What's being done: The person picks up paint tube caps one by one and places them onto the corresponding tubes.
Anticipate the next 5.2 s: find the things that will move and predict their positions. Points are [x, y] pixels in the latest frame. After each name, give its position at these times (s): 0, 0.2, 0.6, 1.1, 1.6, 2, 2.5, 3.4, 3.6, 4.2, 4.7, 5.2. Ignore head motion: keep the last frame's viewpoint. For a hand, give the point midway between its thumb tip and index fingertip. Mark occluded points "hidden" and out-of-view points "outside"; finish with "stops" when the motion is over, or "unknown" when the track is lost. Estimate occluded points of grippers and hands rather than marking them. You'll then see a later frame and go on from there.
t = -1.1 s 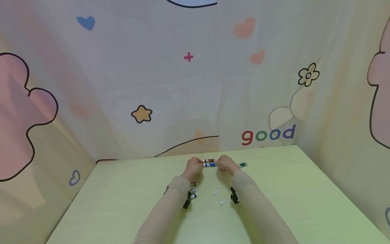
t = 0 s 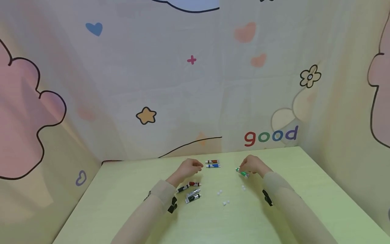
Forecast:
light green paint tube: [242, 173] [242, 173] [242, 173] [241, 172] [240, 171] [239, 170] [234, 160] [223, 159] [220, 161] [212, 169] stops
small white tube cap: [218, 194] [218, 194] [218, 194] [218, 194] [217, 194] [215, 186] [209, 169] [201, 157] [202, 159] [199, 166] stops
left hand: [203, 164] [207, 167] [217, 179] [221, 188] [219, 188] [215, 181] [212, 166] [204, 155] [205, 158] [203, 163] [205, 167] [204, 166]
right hand: [239, 167] [241, 170] [243, 171] [242, 171] [241, 171] [240, 170] [234, 159] [224, 161] [222, 164] [214, 168] stops

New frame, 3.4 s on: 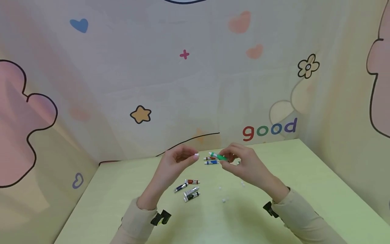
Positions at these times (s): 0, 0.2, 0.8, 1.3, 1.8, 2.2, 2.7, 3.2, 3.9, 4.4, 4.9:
light green paint tube: [219, 157] [216, 159] [208, 168] [210, 170] [207, 169] [209, 172] [210, 173] [204, 169] [204, 174] [205, 177] [207, 178]
small white tube cap: [197, 155] [198, 158] [196, 165] [198, 168] [196, 168] [197, 171] [199, 174] [192, 170] [190, 174] [192, 177] [193, 178]
left hand: [199, 153] [201, 156] [199, 162] [201, 165] [200, 165] [202, 167] [205, 171] [197, 166] [195, 170] [197, 174] [198, 174]
right hand: [221, 158] [219, 162] [210, 166] [211, 167] [209, 167] [210, 170] [211, 170] [213, 166] [213, 173] [215, 178] [216, 176]

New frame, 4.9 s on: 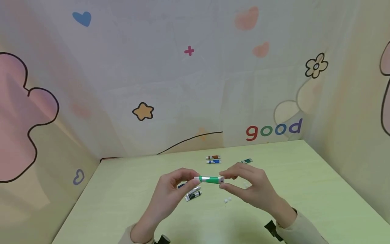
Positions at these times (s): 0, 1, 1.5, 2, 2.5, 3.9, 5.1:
light green paint tube: [211, 180] [211, 182] [211, 180] [210, 178] [212, 174] [214, 156] [214, 166]
small white tube cap: [197, 178] [199, 182] [197, 179] [197, 178] [200, 175] [207, 157] hidden
left hand: [202, 175] [204, 179] [201, 175] [202, 173] [204, 171] [209, 154] [211, 164]
right hand: [221, 177] [224, 184] [221, 180] [221, 178] [222, 171] [222, 153] [222, 165]

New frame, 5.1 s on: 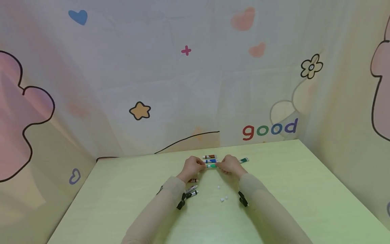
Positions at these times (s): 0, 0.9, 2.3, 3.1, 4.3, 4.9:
left hand: [207, 163] [207, 163] [206, 163] [187, 154] [220, 180] [223, 184]
right hand: [219, 165] [219, 164] [220, 163] [246, 150] [241, 159] [240, 159]

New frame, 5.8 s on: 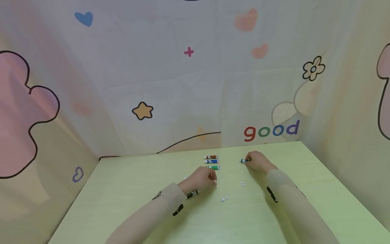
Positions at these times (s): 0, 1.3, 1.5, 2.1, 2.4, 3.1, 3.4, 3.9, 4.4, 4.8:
dark green paint tube: [246, 161] [247, 139] [249, 139] [239, 146] [228, 150] [216, 161] [214, 162] [212, 162] [212, 164] [210, 167]
small white tube cap: [215, 182] [183, 152] [182, 151] [186, 152] [189, 153] [198, 161] [199, 161] [199, 160] [199, 162] [200, 164]
left hand: [217, 178] [188, 151] [187, 151] [190, 151] [193, 153] [201, 160] [203, 160] [202, 160] [202, 161] [203, 164]
right hand: [245, 160] [246, 141] [247, 141] [237, 147] [228, 152] [215, 161] [213, 162] [212, 162] [212, 165] [213, 165]

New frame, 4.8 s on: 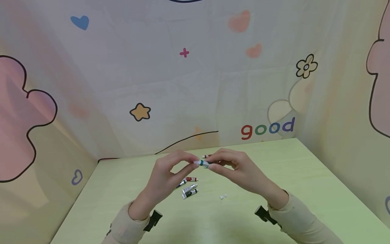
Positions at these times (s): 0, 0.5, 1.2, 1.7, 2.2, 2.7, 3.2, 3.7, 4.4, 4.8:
small white tube cap: [197, 162] [200, 159] [197, 165] [199, 164] [198, 167] [199, 169] [199, 169] [198, 170] stops
left hand: [201, 162] [198, 159] [201, 165] [201, 161] [203, 167] [204, 167] [204, 169] stops

